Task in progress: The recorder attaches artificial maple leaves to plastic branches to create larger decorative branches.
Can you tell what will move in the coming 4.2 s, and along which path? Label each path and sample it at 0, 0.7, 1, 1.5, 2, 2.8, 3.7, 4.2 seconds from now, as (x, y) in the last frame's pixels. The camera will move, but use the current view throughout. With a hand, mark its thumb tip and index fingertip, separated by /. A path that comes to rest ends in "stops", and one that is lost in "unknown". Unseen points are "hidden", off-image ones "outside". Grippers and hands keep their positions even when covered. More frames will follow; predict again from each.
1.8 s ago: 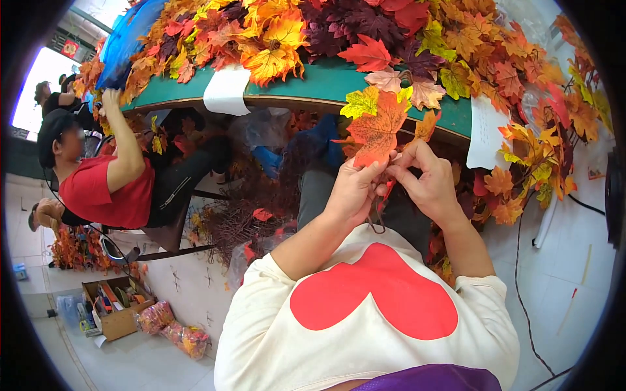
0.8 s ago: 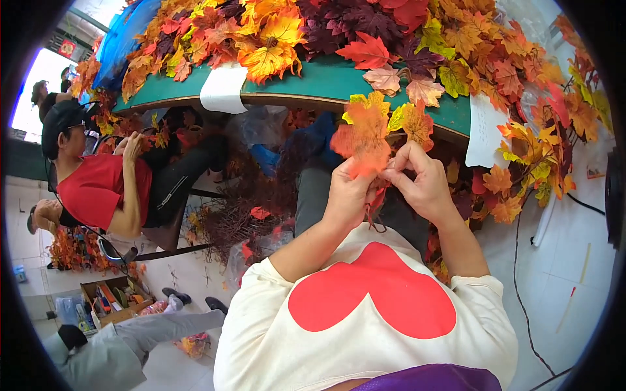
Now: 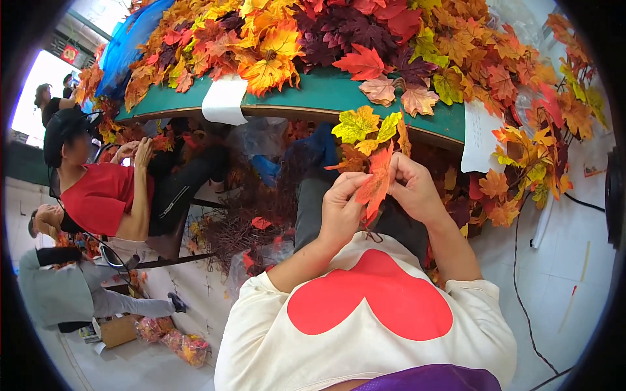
plastic branch with autumn maple leaves: (374, 161) (344, 150) (340, 140) (341, 129) (345, 127) (346, 136) (346, 135) (352, 136)
pale pink maple leaf: (379, 91) (379, 91) (379, 89) (384, 84) (413, 108) (400, 179) (402, 182) (395, 179)
left hand: (366, 189)/(373, 179) (334, 162)/(344, 162) (340, 151)/(344, 150) (351, 127)/(357, 128) (362, 124)/(365, 126) (377, 138)/(377, 140) (381, 141)/(381, 142) (380, 149)/(380, 154)
right hand: (384, 182)/(391, 178) (407, 87)/(407, 86) (404, 79)/(406, 78) (413, 84)/(416, 86) (422, 89)/(423, 93) (399, 149)/(399, 145) (400, 152)/(404, 149) (395, 154)/(401, 151)

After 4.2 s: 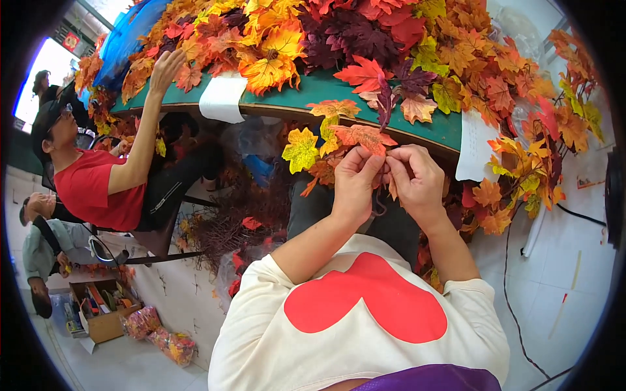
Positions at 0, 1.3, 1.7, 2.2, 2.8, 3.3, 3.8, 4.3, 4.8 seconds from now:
plastic branch with autumn maple leaves: (350, 139) (363, 163) (362, 156) (369, 146) (371, 146) (392, 139) (383, 123) (387, 113) (357, 123)
left hand: (377, 153)/(377, 158) (392, 221)/(395, 216) (386, 177)/(389, 168) (364, 175)/(367, 166) (386, 182)/(386, 179) (383, 178)/(388, 165) (350, 184)/(361, 165) (328, 196)/(341, 168) (370, 134)/(373, 125)
right hand: (393, 159)/(398, 157) (390, 156)/(387, 155) (385, 154)/(384, 150) (509, 91)/(512, 89) (520, 88)/(519, 84) (513, 91)/(515, 85) (511, 90)/(513, 89) (513, 71)/(516, 72) (528, 59)/(529, 62)

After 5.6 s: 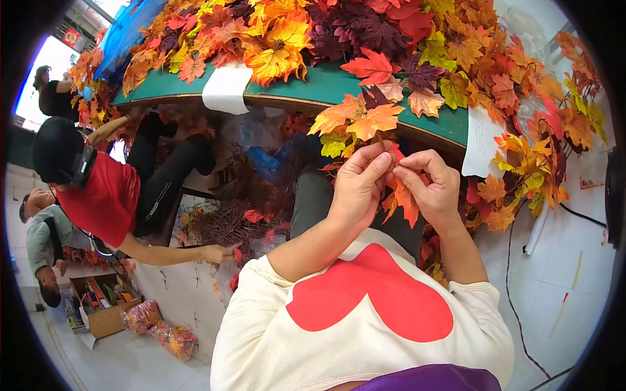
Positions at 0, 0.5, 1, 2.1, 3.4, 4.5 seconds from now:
plastic branch with autumn maple leaves: (362, 132) (362, 132) (361, 132) (376, 145) (382, 138) (318, 142)
orange-red maple leaf: (401, 200) (401, 200) (401, 202) (401, 214) (395, 177) (345, 166)
left hand: (382, 155)/(386, 144) (384, 156)/(387, 144) (387, 159)/(390, 150) (396, 173)/(401, 175) (378, 186)/(382, 173) (328, 159)/(334, 158)
right hand: (401, 170)/(405, 162) (402, 170)/(405, 165) (401, 172)/(406, 167) (408, 181)/(412, 176) (397, 139)/(398, 134) (299, 45)/(295, 37)

